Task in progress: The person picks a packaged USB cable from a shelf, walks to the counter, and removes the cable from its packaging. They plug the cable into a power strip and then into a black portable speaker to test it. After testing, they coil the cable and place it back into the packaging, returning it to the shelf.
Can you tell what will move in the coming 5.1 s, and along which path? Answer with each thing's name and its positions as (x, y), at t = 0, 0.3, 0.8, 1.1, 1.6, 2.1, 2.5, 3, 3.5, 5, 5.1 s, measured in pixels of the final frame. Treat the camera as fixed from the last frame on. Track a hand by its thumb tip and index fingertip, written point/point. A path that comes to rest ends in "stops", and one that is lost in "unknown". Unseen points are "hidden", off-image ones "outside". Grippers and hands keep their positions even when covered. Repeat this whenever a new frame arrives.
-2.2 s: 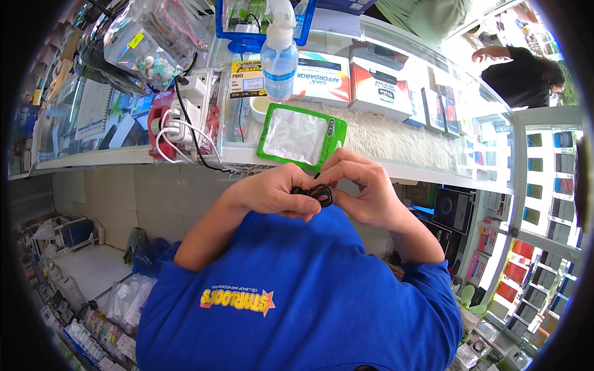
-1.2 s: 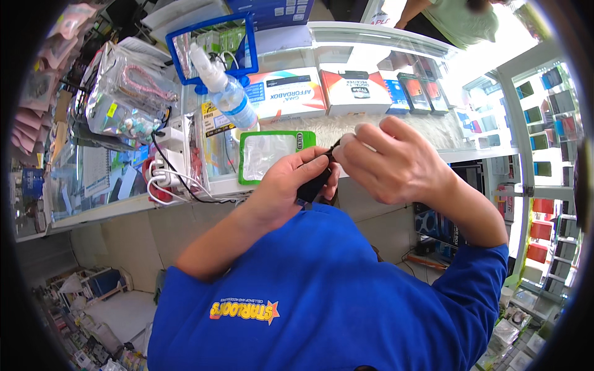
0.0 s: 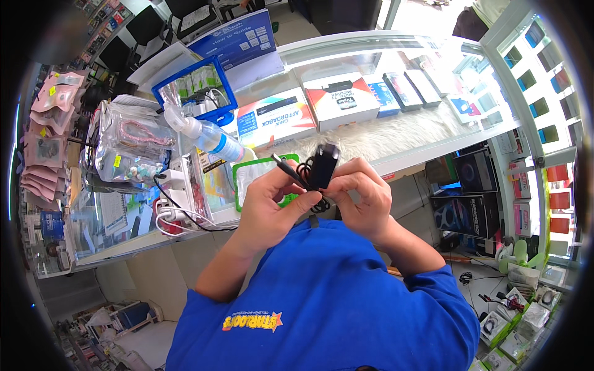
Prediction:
black USB cable: (314, 176) (324, 213) (303, 195) (312, 202) (343, 177) (343, 203) (314, 220) (286, 286) (278, 305) (276, 290) (277, 286)
green pouch with clear window: (263, 181) (263, 181) (263, 181) (263, 181) (263, 181) (267, 187) (294, 209) (279, 266) (278, 278) (273, 271) (272, 270)
left hand: (317, 195)/(319, 179) (309, 201)/(323, 186) (303, 207)/(306, 196) (313, 210)/(307, 194) (318, 200)/(306, 178) (296, 208)/(288, 194) (287, 218)/(294, 214) (272, 266)/(278, 266) (268, 282)/(275, 281) (276, 266)/(282, 269) (274, 262)/(286, 266)
right hand: (325, 190)/(324, 187) (324, 189)/(324, 187) (320, 188)/(314, 185) (316, 202)/(314, 203) (352, 165)/(341, 154) (342, 180)/(323, 189) (311, 220)/(301, 200) (293, 276)/(281, 262) (285, 290)/(275, 283) (287, 278)/(286, 274) (286, 277)/(285, 271)

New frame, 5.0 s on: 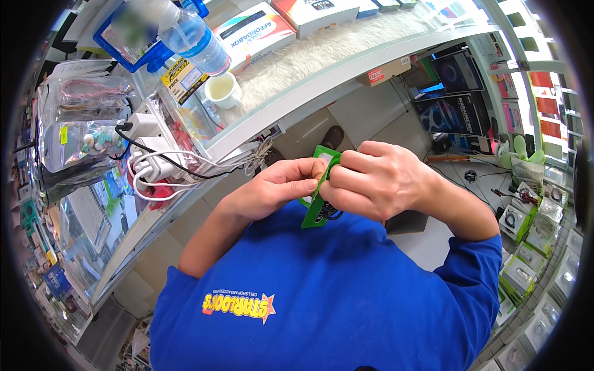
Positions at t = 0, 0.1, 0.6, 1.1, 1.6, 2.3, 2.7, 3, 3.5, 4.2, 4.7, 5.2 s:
black USB cable: (332, 212) (332, 206) (349, 163) (354, 164) (356, 150) (363, 171) (404, 159) (455, 146) (490, 175) (502, 189) (488, 192) (500, 196)
green pouch with clear window: (321, 187) (319, 186) (324, 131) (329, 128) (333, 132) (352, 166) (396, 156) (447, 145) (498, 178) (506, 193) (492, 199) (504, 202)
left hand: (320, 179)/(328, 182) (316, 175)/(331, 176) (314, 162)/(317, 161) (318, 160)/(320, 158) (315, 151)/(308, 152) (347, 179)/(366, 142) (382, 165)/(395, 140) (433, 157)/(443, 133) (484, 184)/(490, 172) (505, 198)/(501, 197) (492, 204)/(485, 203) (499, 207)/(496, 206)
right hand: (340, 190)/(339, 184) (339, 189)/(336, 181) (322, 171)/(325, 152) (328, 169)/(331, 153) (343, 148)/(349, 143) (354, 176)/(349, 172) (400, 164)/(404, 163) (456, 154)/(456, 150) (501, 181)/(497, 183) (500, 202)/(499, 205) (486, 207)/(485, 213) (502, 213)/(501, 217)

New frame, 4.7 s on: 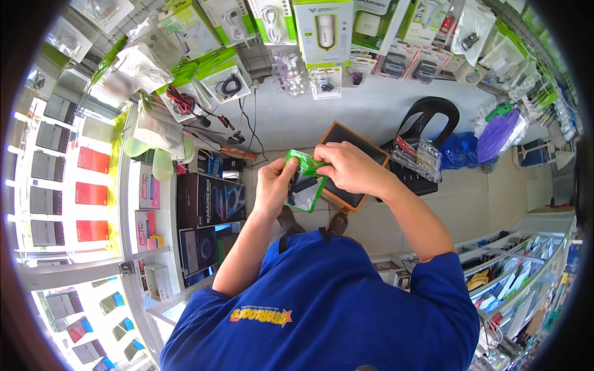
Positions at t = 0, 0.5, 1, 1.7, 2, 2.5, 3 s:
black USB cable: (302, 186) (281, 169) (260, 148) (253, 66) (260, 79) hidden hidden
green pouch with clear window: (305, 180) (284, 162) (260, 142) (255, 61) (261, 73) (250, 64) hidden
left hand: (294, 159)/(302, 163) (279, 146)/(282, 147) (258, 124)/(261, 126) (231, 48)/(242, 51) (247, 74)/(248, 74) (246, 97)/(239, 83) (272, 106)/(270, 95)
right hand: (319, 172)/(322, 164) (294, 150)/(297, 142) (268, 125)/(273, 131) (259, 35)/(269, 45) (269, 48)/(277, 57) (253, 68)/(253, 56) (357, 153)/(360, 147)

